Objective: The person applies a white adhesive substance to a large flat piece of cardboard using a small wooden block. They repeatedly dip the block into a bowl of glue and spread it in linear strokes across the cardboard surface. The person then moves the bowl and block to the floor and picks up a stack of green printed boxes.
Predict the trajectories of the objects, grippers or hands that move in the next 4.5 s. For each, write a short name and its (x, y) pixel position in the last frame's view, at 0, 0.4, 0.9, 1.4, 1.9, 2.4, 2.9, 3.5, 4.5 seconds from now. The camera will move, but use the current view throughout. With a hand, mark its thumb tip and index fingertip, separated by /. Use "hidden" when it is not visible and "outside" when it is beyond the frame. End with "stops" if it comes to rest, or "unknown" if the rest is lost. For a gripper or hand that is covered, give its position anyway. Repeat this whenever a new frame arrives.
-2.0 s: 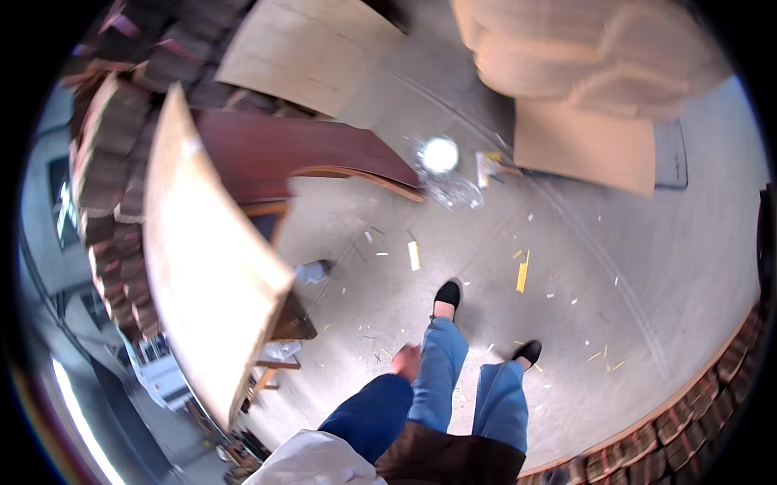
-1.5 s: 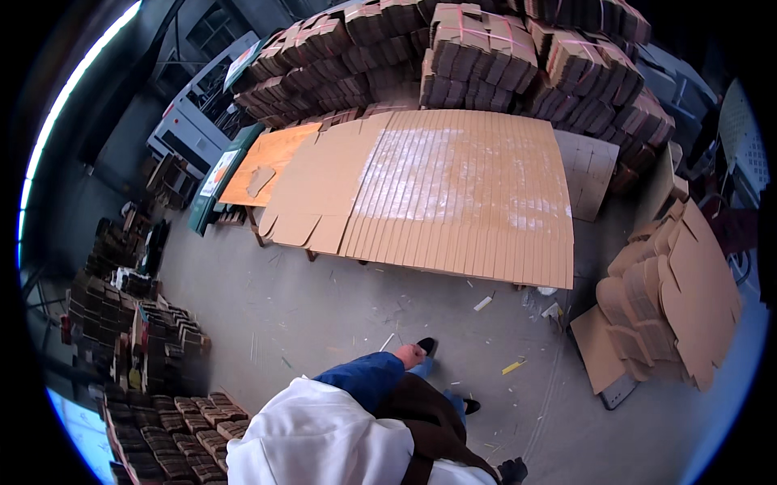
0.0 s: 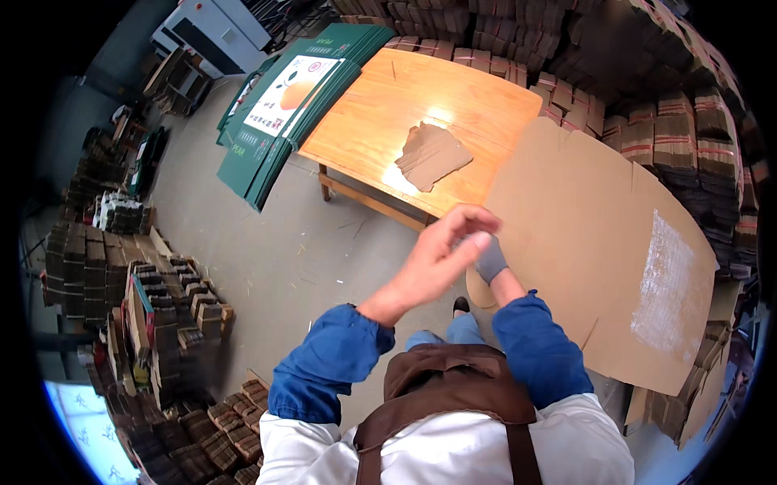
torn brown cardboard scrap: (431, 155) (431, 155) (433, 153) (554, 27) hidden hidden hidden hidden hidden
stack of green printed pear boxes: (291, 97) (291, 97) (291, 97) (291, 97) (301, 116) (295, 103) (290, 101) (292, 87) (292, 87)
left hand: (476, 244)/(483, 224) (390, 170)/(383, 165) (406, 179)/(409, 179) (262, 198)/(259, 201) (222, 139)/(216, 140) (242, 117)/(237, 118) (241, 124)/(236, 126) (306, 123)/(311, 128) unknown
right hand: (469, 228)/(461, 227) (441, 192)/(435, 198) (443, 183)/(444, 190) (541, 71)/(538, 79) (343, 141)/(345, 146) (312, 119)/(332, 126) (308, 118)/(325, 125) (338, 194)/(352, 196) (427, 474)/(424, 470)

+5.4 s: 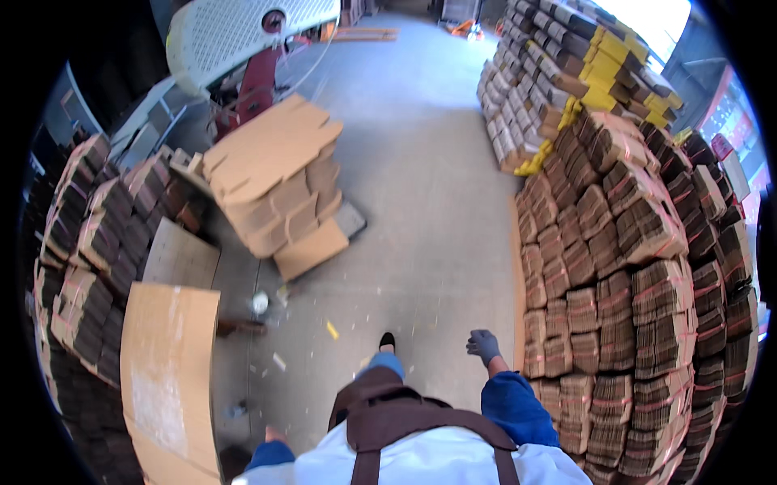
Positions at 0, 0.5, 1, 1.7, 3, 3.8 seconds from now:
left hand: (292, 415)/(291, 416) (401, 187)/(401, 191) (389, 174)/(386, 181) (419, 51)/(419, 55) (409, 31)/(408, 33) (415, 4)/(415, 5)
right hand: (472, 335)/(471, 335) (507, 289)/(505, 294) (485, 139)/(484, 143) (490, 114)/(490, 118) outside (439, 1)/(439, 2)

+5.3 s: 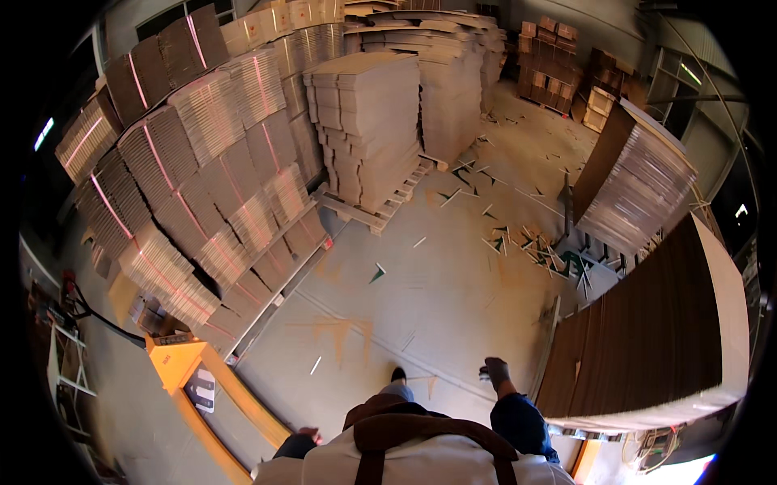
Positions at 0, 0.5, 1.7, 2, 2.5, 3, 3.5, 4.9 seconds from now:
bundle of large flat brown cardboard sheets: (437, 22) (437, 22) (437, 22) (437, 22) (437, 22) (441, 10) (440, 10) (458, 13)
left hand: (324, 429)/(322, 431) (338, 225)/(339, 229) (322, 98)/(325, 100) (317, 81)/(313, 85) (395, 25)/(390, 23) outside (423, 15)/(422, 3) (430, 11)/(423, 3)
right hand: (485, 362)/(480, 364) (504, 308)/(508, 310) (425, 70)/(423, 73) (415, 71)/(414, 73) (483, 26)/(479, 33) (480, 18)/(475, 19) (481, 18)/(478, 18) (507, 32)/(504, 30)

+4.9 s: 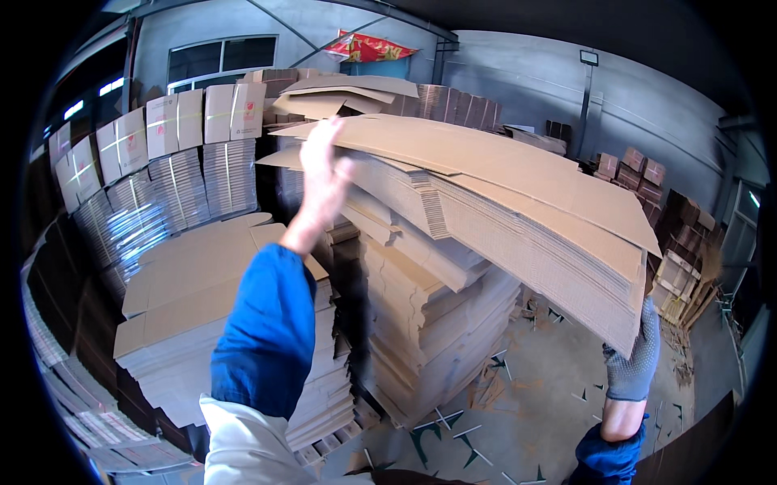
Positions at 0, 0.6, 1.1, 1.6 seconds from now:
bundle of large flat brown cardboard sheets: (480, 188) (492, 200) (482, 208) (480, 223)
left hand: (358, 168)/(345, 124) (344, 131)/(357, 144) (345, 136)/(342, 159) (346, 160)/(353, 163)
right hand: (647, 306)/(637, 289) (653, 322)/(623, 305) (652, 332)/(612, 314) (673, 220)/(676, 213)

